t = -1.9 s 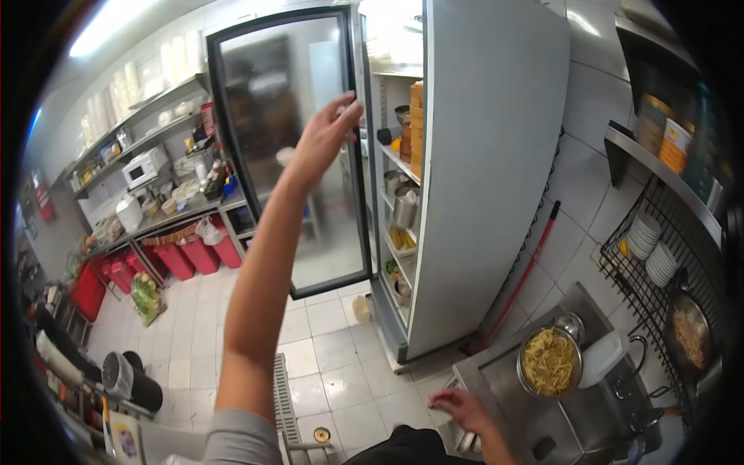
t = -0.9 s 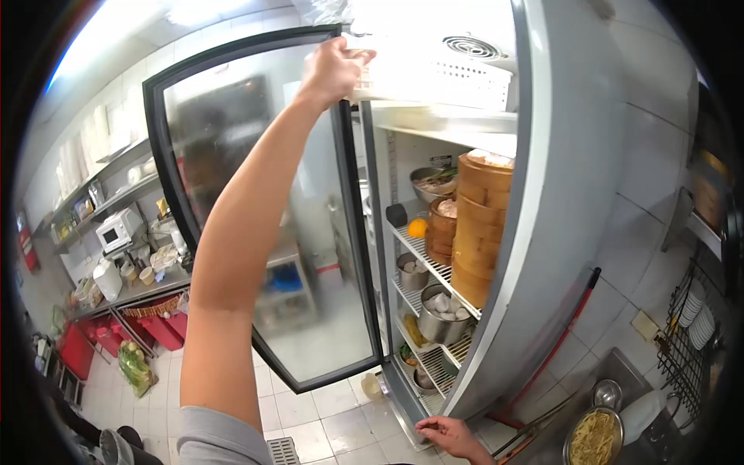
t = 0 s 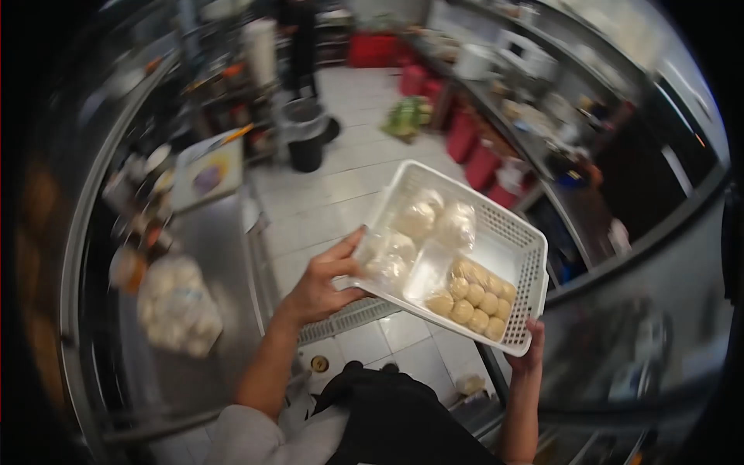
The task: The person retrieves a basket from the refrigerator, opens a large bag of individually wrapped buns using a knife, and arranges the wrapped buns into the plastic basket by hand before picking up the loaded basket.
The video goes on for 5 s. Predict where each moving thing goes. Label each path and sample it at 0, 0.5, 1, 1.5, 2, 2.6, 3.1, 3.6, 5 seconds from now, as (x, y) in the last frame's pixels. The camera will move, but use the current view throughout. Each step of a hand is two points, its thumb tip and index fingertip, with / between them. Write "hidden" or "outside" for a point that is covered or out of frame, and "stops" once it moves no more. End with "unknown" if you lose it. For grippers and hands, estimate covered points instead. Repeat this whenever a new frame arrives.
white plastic basket: (453, 253) (325, 236) (251, 233) (228, 229) (208, 216) hidden hidden hidden hidden
white tray of small yellow buns: (463, 291) (337, 248) (272, 236) (244, 230) (203, 206) (397, 347) (633, 451) hidden hidden
wrapped white bun: (389, 256) (280, 248) (217, 252) (200, 253) hidden hidden hidden hidden hidden
pair of wrapped white buns: (439, 219) (302, 213) (226, 212) (203, 215) hidden hidden hidden hidden hidden
left hand: (369, 297)/(365, 282) (294, 259)/(283, 250) (263, 239)/(226, 236) (229, 240)/(216, 246) (189, 220)/(185, 222) (411, 392)/(400, 398) (613, 386)/(610, 407) (561, 397)/(558, 406) (635, 414)/(643, 407)
right hand: (529, 318)/(506, 299) (382, 247)/(366, 243) (298, 222)/(288, 214) (266, 210)/(259, 213) (246, 214)/(243, 213) (377, 318)/(370, 352) (618, 460)/outside unknown

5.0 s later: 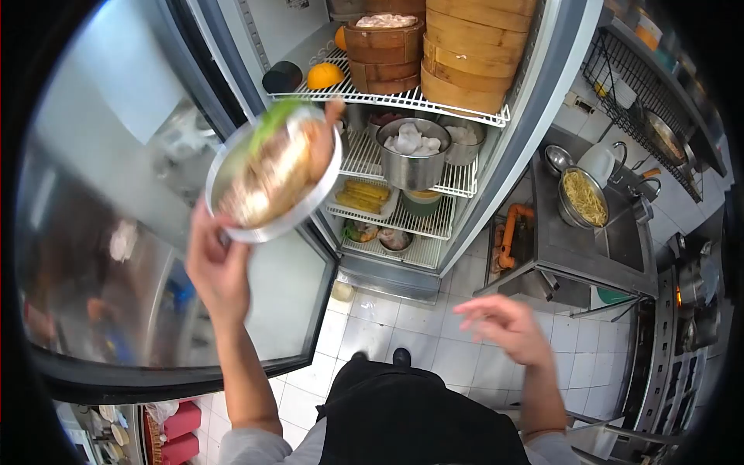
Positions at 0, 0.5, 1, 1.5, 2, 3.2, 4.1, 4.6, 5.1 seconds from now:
metal bowl of meat and greens: (273, 171) (358, 202) (367, 194) hidden hidden hidden hidden hidden hidden
left hand: (251, 228)/(231, 216) (353, 230)/(347, 222) (360, 218)/(351, 200) (465, 429)/(477, 429) outside outside outside unknown
right hand: (476, 327)/(465, 310) (387, 338)/(391, 328) (412, 398)/(423, 392) outside outside outside outside outside outside

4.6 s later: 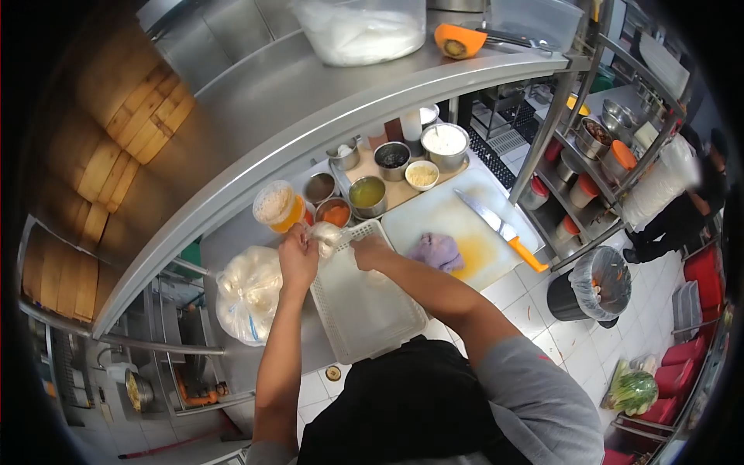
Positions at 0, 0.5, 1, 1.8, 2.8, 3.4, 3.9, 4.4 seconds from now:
orange-handled knife: (506, 231) (506, 231) (506, 231) (510, 233) (265, 286) (252, 332) (496, 250) (496, 227)
wrapped white bun: (324, 237) (423, 221) stops
pair of wrapped white buns: (374, 267) (471, 211) (468, 225) stops
left hand: (310, 238)/(304, 237) (416, 217)/(411, 212) (242, 280)/(233, 275) (230, 291)/(230, 291) (225, 301)/(223, 297) (202, 318)/(199, 312) (212, 340)/(206, 333) (261, 333)/(243, 308)
right hand: (361, 262)/(353, 244) (449, 234)/(454, 210) (372, 236)/(368, 227) (518, 248)/(524, 233) (268, 289)/(263, 274) (258, 334)/(253, 321) (493, 271)/(496, 248) (502, 247)/(502, 229)

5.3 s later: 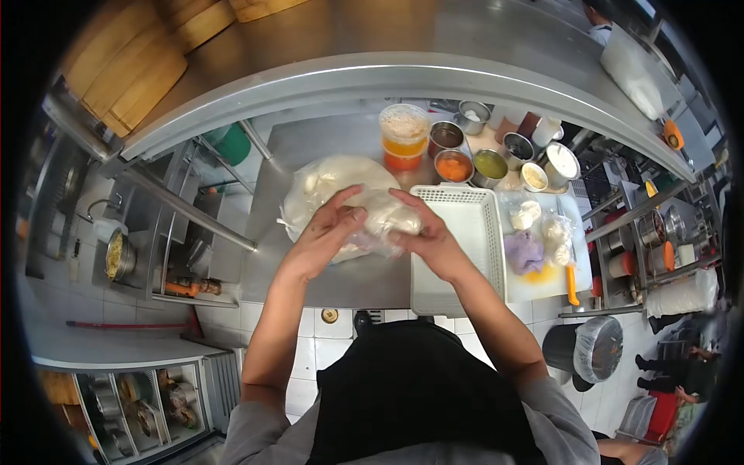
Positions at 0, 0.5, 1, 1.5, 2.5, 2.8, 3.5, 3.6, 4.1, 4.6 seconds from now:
wrapped white bun: (389, 221) (458, 257) (467, 300) stops
wrapped white bun: hidden hidden hidden hidden (444, 204) (492, 247) (484, 274) stops
left hand: (367, 220)/(361, 189) (449, 271)/(450, 252) (449, 297)/(445, 286) (332, 225)/(332, 208) (413, 197)/(417, 164) (472, 242)/(473, 231) (456, 273)/(463, 258) (446, 253)/(452, 240) (374, 242)/(361, 218) (360, 236)/(342, 209)
right hand: (389, 237)/(394, 190) (460, 274)/(455, 243) (484, 306)/(482, 299) (462, 280)/(458, 271) (420, 217)/(420, 185) (481, 247)/(478, 227) (485, 280)/(486, 275) (490, 284)/(486, 278) (422, 249)/(408, 233) (401, 228)/(397, 204)

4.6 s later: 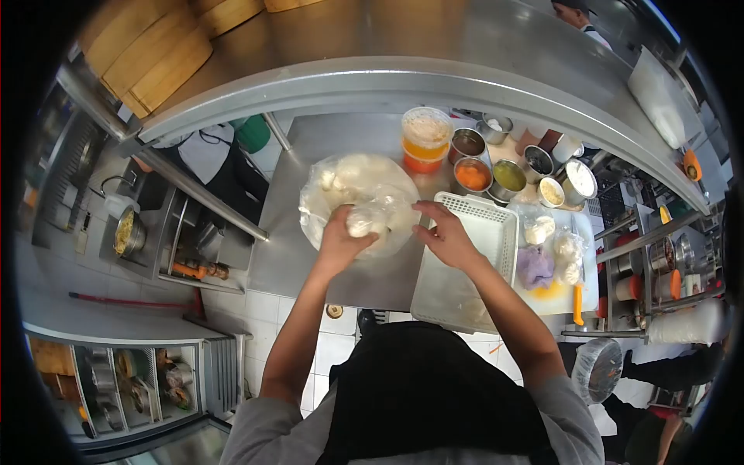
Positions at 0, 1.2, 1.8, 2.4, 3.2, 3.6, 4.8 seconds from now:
wrapped white bun: (366, 220) (440, 301) hidden hidden (430, 305) stops
wrapped white bun: hidden hidden (353, 220) (334, 230) (453, 261) (450, 259) (439, 281)
left hand: (374, 236)/(359, 208) (388, 255)/(393, 237) (323, 243)/(306, 223) (308, 249)/(303, 244) (447, 244)/(449, 240) (437, 267)/(440, 255) (310, 206)/(306, 183)
right hand: (416, 232)/(414, 208) (444, 309)/(449, 304) (361, 232)/(356, 222) (326, 249)/(334, 214) (468, 250)/(461, 246) (450, 273)/(456, 250) (423, 265)/(423, 254)

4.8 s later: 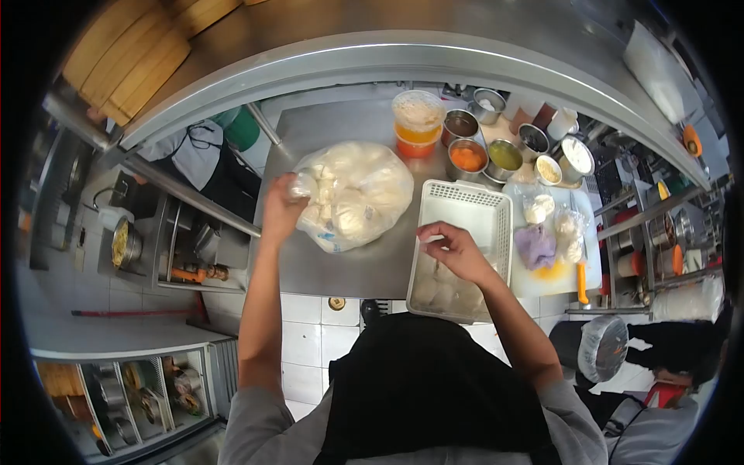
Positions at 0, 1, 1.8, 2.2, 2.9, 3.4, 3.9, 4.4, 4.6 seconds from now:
wrapped white bun: (302, 187) (487, 242) hidden hidden (487, 256) stops
wrapped white bun: hidden hidden (320, 182) (315, 177) (498, 219) (495, 233) (490, 229) stops
left hand: (303, 199)/(297, 176) (488, 247)/(485, 233) (329, 194)/(312, 180) (325, 185)/(308, 172) (477, 226)/(484, 202) (468, 223)/(476, 212) (312, 207)/(313, 190) (305, 210)/(316, 192) (307, 215)/(311, 186)
right hand: (423, 251)/(422, 239) (493, 242)/(494, 229) (456, 260)/(453, 235) (461, 272)/(460, 249) (498, 237)/(497, 208) (502, 245)/(496, 232) (408, 246)/(401, 233) (413, 269)/(404, 257) (413, 257)/(407, 241)

